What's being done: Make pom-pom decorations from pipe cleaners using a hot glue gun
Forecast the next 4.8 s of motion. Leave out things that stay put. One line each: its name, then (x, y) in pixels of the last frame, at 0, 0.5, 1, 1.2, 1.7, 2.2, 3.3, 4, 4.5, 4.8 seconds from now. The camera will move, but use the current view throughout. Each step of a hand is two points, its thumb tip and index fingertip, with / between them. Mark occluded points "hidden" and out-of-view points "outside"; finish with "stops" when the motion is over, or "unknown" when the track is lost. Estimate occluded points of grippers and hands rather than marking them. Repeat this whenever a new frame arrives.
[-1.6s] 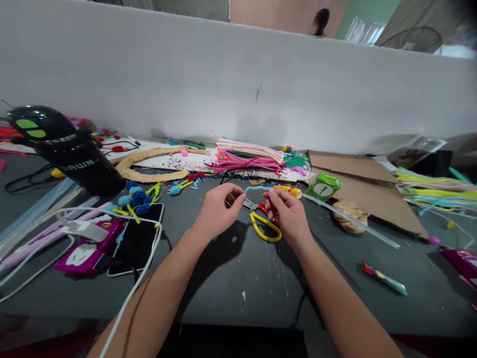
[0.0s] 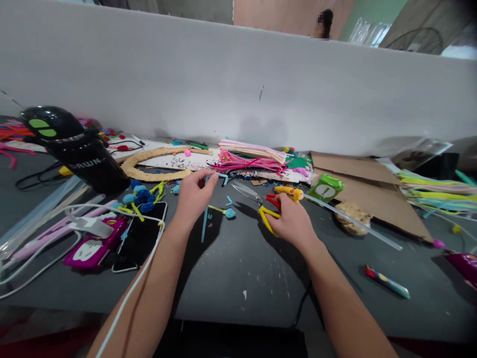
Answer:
scissors with yellow and red handles: (262, 204) (259, 208) (258, 209) (257, 209) (258, 210) (256, 215) (252, 221) (259, 206) (256, 208) (256, 210)
light blue pipe cleaner: (206, 209) (206, 215) (208, 218) (208, 219) (208, 219) (208, 223) (208, 223) (211, 211) (197, 226) (224, 188)
left hand: (218, 176)/(218, 177) (221, 184)/(223, 185) (223, 188)/(225, 188) (224, 189)/(226, 189) (224, 190)/(226, 192) (225, 196)/(226, 199) (223, 196)/(225, 199) (219, 181)/(219, 192) (221, 187)/(221, 188) (224, 189)/(224, 190)
right hand: (266, 212)/(274, 206) (264, 217)/(271, 210) (265, 218)/(271, 213) (265, 218)/(271, 213) (266, 219)/(270, 214) (263, 223)/(269, 222) (256, 229)/(265, 228) (258, 213)/(269, 212) (263, 218)/(266, 210) (262, 217)/(266, 212)

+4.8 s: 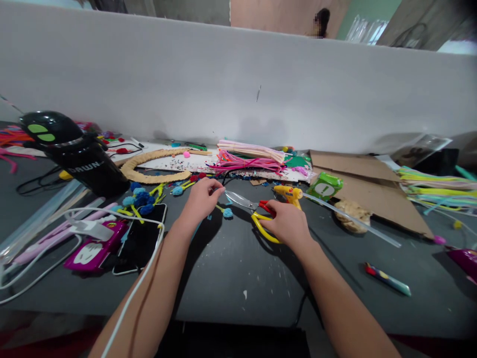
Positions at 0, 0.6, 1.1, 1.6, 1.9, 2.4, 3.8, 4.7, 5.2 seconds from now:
scissors with yellow and red handles: (256, 210) (255, 213) (252, 219) (250, 219) (261, 210) (256, 210) (254, 217) (262, 202) (258, 205)
light blue pipe cleaner: (223, 189) (225, 197) (224, 199) (223, 198) (224, 193) (226, 193) (226, 199) (223, 182) (220, 183)
left hand: (224, 189)/(223, 191) (225, 193)/(225, 192) (223, 194)/(225, 196) (223, 193)/(224, 195) (219, 188)/(221, 190) (224, 190)/(225, 189) (225, 196)/(227, 197) (217, 183)/(219, 184) (214, 186)/(217, 185)
right hand: (262, 217)/(266, 212) (261, 221)/(268, 218) (258, 226)/(265, 225) (256, 226)/(264, 224) (264, 216)/(273, 213) (261, 218)/(268, 214) (259, 224)/(266, 222) (259, 209)/(270, 210) (260, 214)/(268, 208)

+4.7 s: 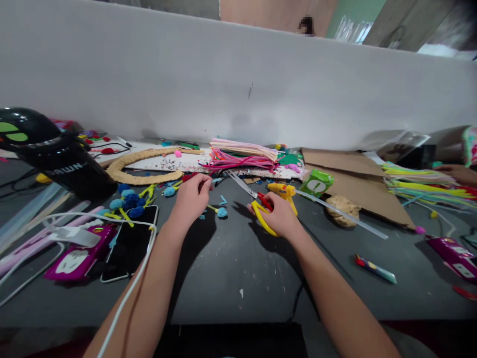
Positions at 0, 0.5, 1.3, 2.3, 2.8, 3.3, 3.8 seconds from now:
scissors with yellow and red handles: (256, 200) (252, 203) (249, 209) (247, 215) (245, 216) (255, 204) (252, 204)
light blue pipe cleaner: (216, 181) (214, 183) (218, 192) (220, 197) (219, 197) (214, 188) (212, 180)
left hand: (210, 183)/(212, 183) (207, 186)/(211, 184) (208, 193)/(217, 190) (214, 195)/(220, 189) (214, 195)/(219, 190) (211, 190)/(214, 188) (209, 182)/(211, 182)
right hand: (253, 208)/(264, 208) (254, 212)/(262, 206) (255, 216)/(259, 208) (251, 222)/(257, 217) (249, 224)/(256, 221) (259, 212)/(266, 206) (252, 213)/(261, 212)

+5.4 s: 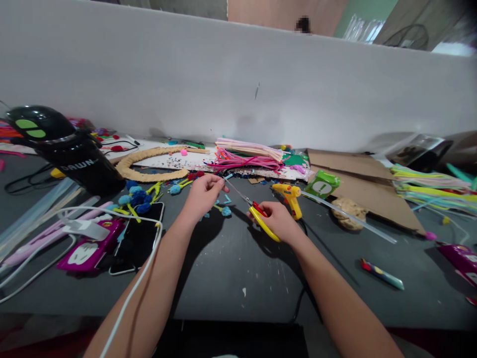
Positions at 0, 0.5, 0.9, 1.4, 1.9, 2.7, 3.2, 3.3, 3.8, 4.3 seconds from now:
scissors with yellow and red handles: hidden (258, 210) (261, 210) (260, 211) (261, 211) (259, 214) (258, 214) (257, 214) (258, 214) (267, 203)
light blue pipe cleaner: (226, 178) (209, 212) (216, 211) (217, 215) (217, 214) (216, 217) (217, 218) (217, 218) (216, 218) (211, 217)
left hand: (227, 181)/(225, 185) (228, 188)/(231, 172) (227, 189)/(232, 178) (228, 191)/(235, 184) (228, 195)/(234, 185) (228, 198)/(234, 187) (229, 200)/(235, 189) (229, 200)/(235, 189) (228, 200)/(233, 189) (217, 199)/(226, 190)

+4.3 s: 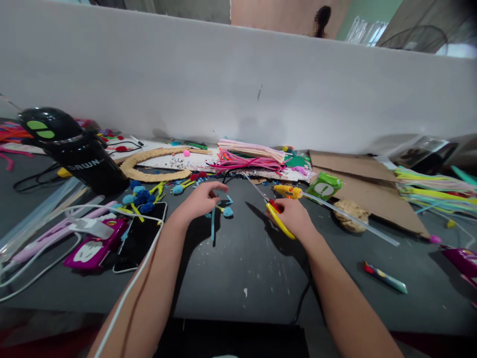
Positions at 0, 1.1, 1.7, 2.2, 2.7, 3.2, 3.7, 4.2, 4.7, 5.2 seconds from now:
scissors with yellow and red handles: (269, 204) (266, 204) (261, 212) (260, 212) (260, 212) (260, 216) (260, 214) (260, 214) (261, 214) (268, 209)
left hand: (219, 200)/(228, 190) (226, 191)/(227, 183) (231, 195)/(234, 184) (233, 196)/(236, 186) (233, 198)/(237, 187) (232, 200)/(236, 190) (232, 200)/(237, 190) (233, 201)/(238, 191) (233, 201)/(238, 191) (224, 198)/(228, 185)
right hand: (267, 212)/(275, 216) (260, 210)/(273, 217) (258, 222)/(270, 225) (256, 222)/(272, 226) (257, 222)/(271, 226) (259, 224)/(270, 225) (258, 223)/(270, 226) (259, 224)/(270, 227) (261, 221)/(269, 225) (269, 215)/(277, 219)

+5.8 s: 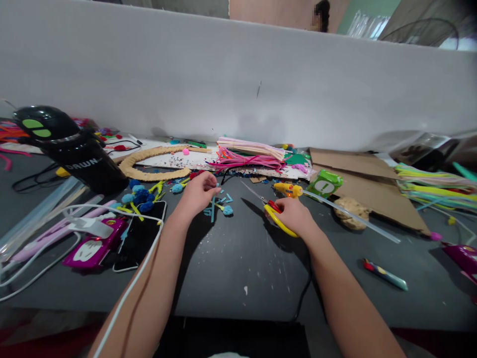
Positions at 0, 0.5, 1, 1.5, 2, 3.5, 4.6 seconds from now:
left hand: (221, 190)/(218, 185) (226, 189)/(226, 181) (230, 194)/(231, 183) (234, 196)/(236, 187) (235, 198)/(236, 188) (227, 189)/(227, 188) (234, 197)/(235, 188)
right hand: (266, 211)/(276, 216) (263, 214)/(276, 218) (258, 219)/(272, 223) (258, 219)/(268, 224) (260, 219)/(269, 224) (265, 216)/(274, 221) (258, 220)/(269, 224)

